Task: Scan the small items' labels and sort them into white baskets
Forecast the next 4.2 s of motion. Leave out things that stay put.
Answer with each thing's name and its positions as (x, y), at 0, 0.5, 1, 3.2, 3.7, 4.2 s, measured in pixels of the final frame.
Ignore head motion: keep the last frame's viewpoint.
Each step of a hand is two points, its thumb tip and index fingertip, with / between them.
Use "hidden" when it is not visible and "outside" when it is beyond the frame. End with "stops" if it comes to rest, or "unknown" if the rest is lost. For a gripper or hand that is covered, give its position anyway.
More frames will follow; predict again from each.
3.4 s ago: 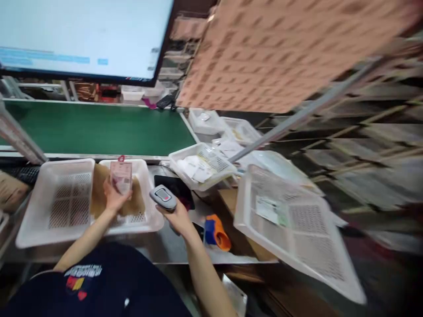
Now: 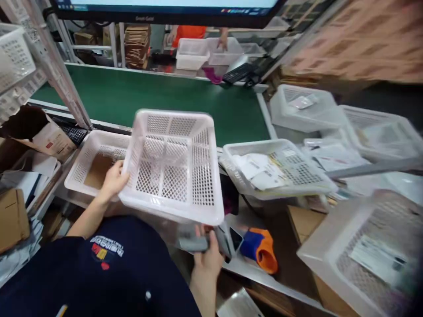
gray barcode scanner: (210, 240) (236, 255) (236, 247) (178, 193) (177, 190) (181, 200)
white perforated plastic basket: (173, 166) (168, 174) stops
right hand: (208, 228)/(210, 227) (222, 239)/(227, 240) (224, 233)/(234, 234) (164, 205)/(177, 193) (164, 204)/(177, 193) (167, 209)/(180, 198)

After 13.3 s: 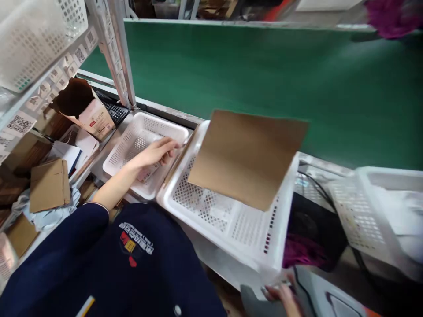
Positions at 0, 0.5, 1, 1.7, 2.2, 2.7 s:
gray barcode scanner: hidden outside (219, 222) (281, 290) (209, 226) (218, 220)
flat brown cardboard piece: (248, 157) (221, 177) stops
flat pink and white card packet: (147, 171) (144, 173) (203, 148) (239, 163) stops
small pink box: hidden hidden (151, 175) (163, 157) (170, 146) (187, 155)
left hand: (172, 143)/(174, 147) (158, 153)/(153, 155) (181, 137)/(171, 136) unknown

